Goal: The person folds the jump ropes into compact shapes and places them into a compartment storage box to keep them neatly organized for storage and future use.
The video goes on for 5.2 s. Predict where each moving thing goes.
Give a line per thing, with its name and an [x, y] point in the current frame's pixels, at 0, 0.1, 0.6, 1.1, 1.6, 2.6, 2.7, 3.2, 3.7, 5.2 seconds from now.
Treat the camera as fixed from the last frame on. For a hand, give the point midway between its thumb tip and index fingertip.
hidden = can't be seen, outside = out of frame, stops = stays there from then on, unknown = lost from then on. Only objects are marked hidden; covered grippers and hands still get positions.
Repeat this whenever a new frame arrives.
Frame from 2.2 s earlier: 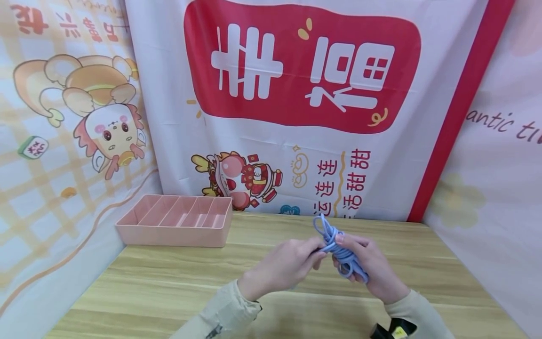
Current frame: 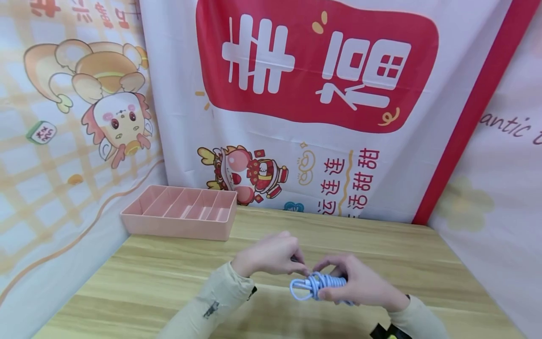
bundled blue jump rope: [327, 285] [326, 287] [322, 288] [328, 280] [337, 265] [345, 260] [344, 260] [342, 260] [348, 257] [341, 282]
left hand: [303, 274] [304, 274] [311, 274] [318, 271] [325, 257] [324, 249] [324, 249] [327, 263] [337, 259] [334, 264]
right hand: [312, 281] [308, 282] [304, 286] [308, 280] [316, 257] [328, 250] [330, 250] [329, 248] [334, 245] [323, 267]

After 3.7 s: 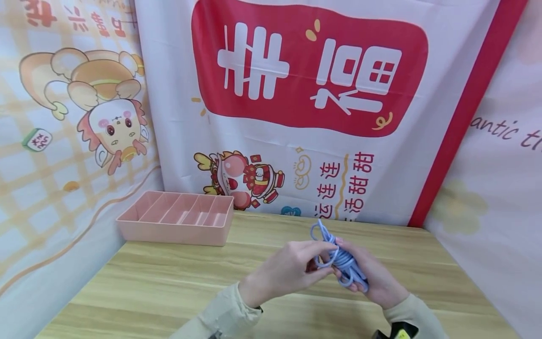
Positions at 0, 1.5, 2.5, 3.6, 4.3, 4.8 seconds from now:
bundled blue jump rope: [343, 259] [335, 283] [335, 256] stops
left hand: [331, 261] [329, 266] [311, 239] [310, 239] [309, 240] [313, 236]
right hand: [329, 247] [319, 269] [325, 242] stops

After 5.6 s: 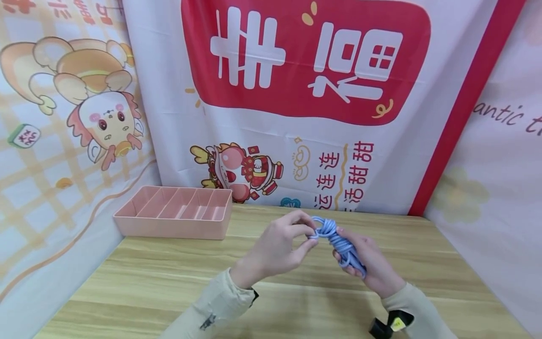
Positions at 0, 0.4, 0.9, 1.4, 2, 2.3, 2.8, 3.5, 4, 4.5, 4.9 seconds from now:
bundled blue jump rope: [341, 245] [344, 243] [346, 242] [349, 240] [351, 235] [343, 234] [337, 231] [341, 227] [339, 228] [337, 231] [335, 233]
left hand: [312, 241] [316, 243] [325, 253] [330, 257] [320, 238] [298, 212] [292, 203] [307, 226] [313, 235] [315, 239] [317, 243]
right hand: [330, 232] [334, 230] [334, 230] [338, 228] [341, 224] [334, 227] [329, 227] [331, 224] [330, 226] stops

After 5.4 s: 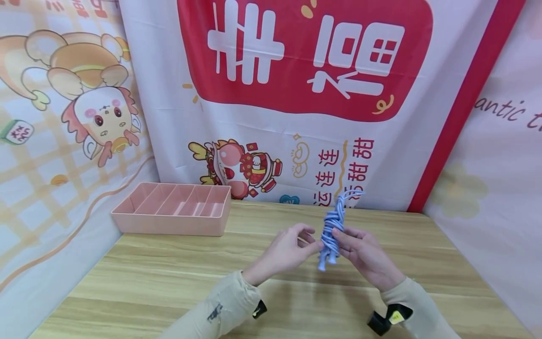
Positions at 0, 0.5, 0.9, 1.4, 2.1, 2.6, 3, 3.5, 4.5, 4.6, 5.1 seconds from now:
bundled blue jump rope: [332, 234] [329, 233] [328, 233] [325, 235] [325, 233] [323, 230] [322, 231] [298, 226] [226, 201] [222, 199] [207, 197]
left hand: [316, 239] [325, 250] [324, 247] [323, 247] [325, 245] [322, 241] [320, 240] [297, 237] [227, 210] [221, 208] [205, 203]
right hand: [327, 228] [323, 230] [323, 230] [322, 231] [321, 231] [324, 232] [330, 233] [342, 242] [362, 257] [365, 258] [373, 258]

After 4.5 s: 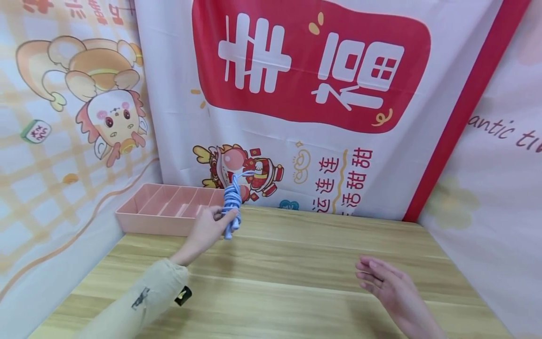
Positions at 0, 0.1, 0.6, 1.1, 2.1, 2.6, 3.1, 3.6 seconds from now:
bundled blue jump rope: [232, 204] [227, 203] [212, 200] [210, 202] [219, 206] stops
left hand: [232, 213] [227, 211] [210, 206] [207, 202] [212, 212] stops
right hand: [362, 262] [364, 262] [372, 263] stops

